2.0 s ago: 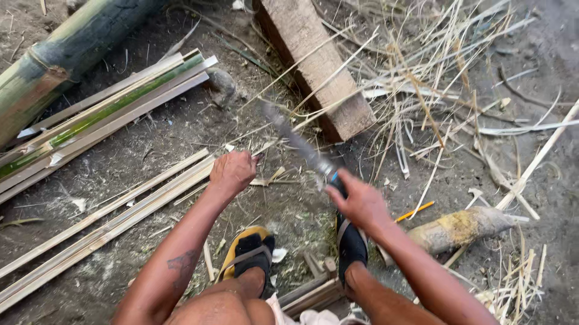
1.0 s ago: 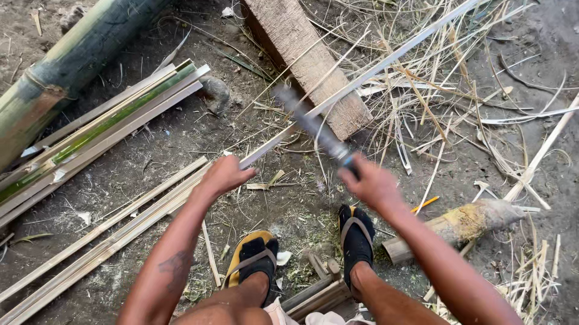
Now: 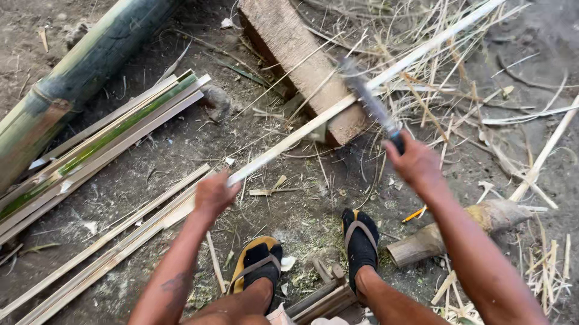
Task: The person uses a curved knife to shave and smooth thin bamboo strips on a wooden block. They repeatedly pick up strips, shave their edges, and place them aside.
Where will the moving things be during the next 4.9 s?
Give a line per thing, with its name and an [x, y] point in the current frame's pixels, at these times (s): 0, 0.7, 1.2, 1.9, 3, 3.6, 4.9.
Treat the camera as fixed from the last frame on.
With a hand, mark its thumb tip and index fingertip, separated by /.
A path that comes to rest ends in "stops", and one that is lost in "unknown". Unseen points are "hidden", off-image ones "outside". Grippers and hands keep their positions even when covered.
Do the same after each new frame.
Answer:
curved knife with dark handle: [373, 105] [318, 140] [309, 155] [309, 150] [352, 111] [313, 151] [362, 110]
thin pale bamboo strip: [333, 110] [328, 112] [324, 114] [325, 109] [315, 117] [306, 130] [305, 127]
left hand: [241, 180]/[230, 174] [269, 161]/[262, 168] [241, 182]/[239, 188] [272, 166]/[263, 175] [230, 184]/[220, 194] [285, 151]/[278, 162] [235, 185]/[225, 194]
right hand: [385, 145]/[398, 142] [338, 188]/[349, 171] [347, 185]/[354, 171] [334, 197]/[343, 178] [367, 157]/[378, 148] [352, 182]/[360, 164] [376, 151]/[390, 147]

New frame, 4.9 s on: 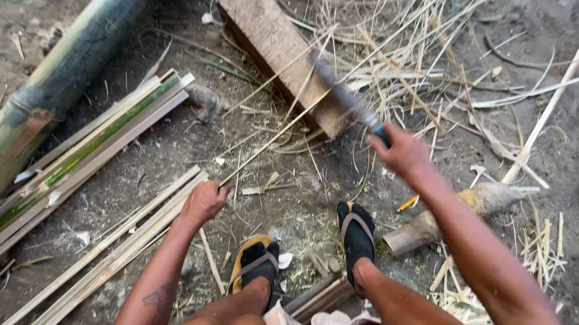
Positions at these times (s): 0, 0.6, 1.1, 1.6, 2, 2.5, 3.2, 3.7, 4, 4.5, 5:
curved knife with dark handle: [351, 101] [352, 109] [377, 86] [415, 76] [318, 128] [413, 66] [307, 145] [323, 124] [365, 100] [296, 159] [293, 159]
thin pale bamboo strip: [295, 122] [269, 143] [223, 173] [211, 182] [258, 160] [216, 188] [272, 151] [233, 172] [228, 174] [246, 175] [246, 172]
left hand: [228, 185]/[219, 194] [253, 152]/[252, 151] [218, 180]/[210, 188] [206, 192]/[200, 196] [263, 164]/[252, 179] [217, 193]/[205, 210] [266, 163]/[264, 170] [228, 175]/[228, 190] [229, 173]/[233, 182] [256, 162]/[252, 169] [246, 174]/[239, 183]
right hand: [367, 142]/[381, 136] [367, 154]/[379, 144] [387, 126]/[403, 120] [414, 118]/[428, 120] [342, 171]/[351, 160] [417, 109]/[432, 109] [340, 178]/[348, 163] [356, 161]/[364, 150] [376, 141]/[388, 139] [337, 186]/[341, 166] [335, 192]/[343, 183]

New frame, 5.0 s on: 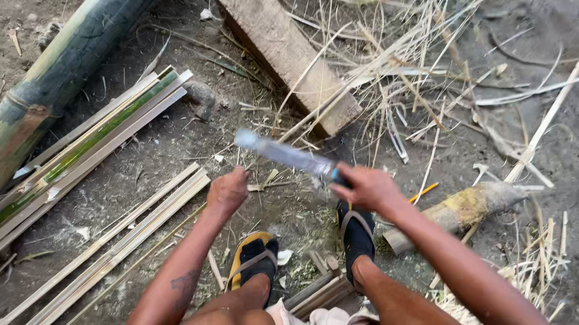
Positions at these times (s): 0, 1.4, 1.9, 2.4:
curved knife with dark handle: [293, 157] [425, 73] [512, 30] [319, 113]
thin pale bamboo strip: [246, 170] [221, 173] [220, 52] hidden
left hand: [246, 172]/[239, 181] [210, 185]/[203, 198] [202, 93]/[210, 99] unknown
right hand: [336, 190]/[343, 181] [448, 121]/[463, 101] [484, 81]/[481, 91] [318, 163]/[332, 148]

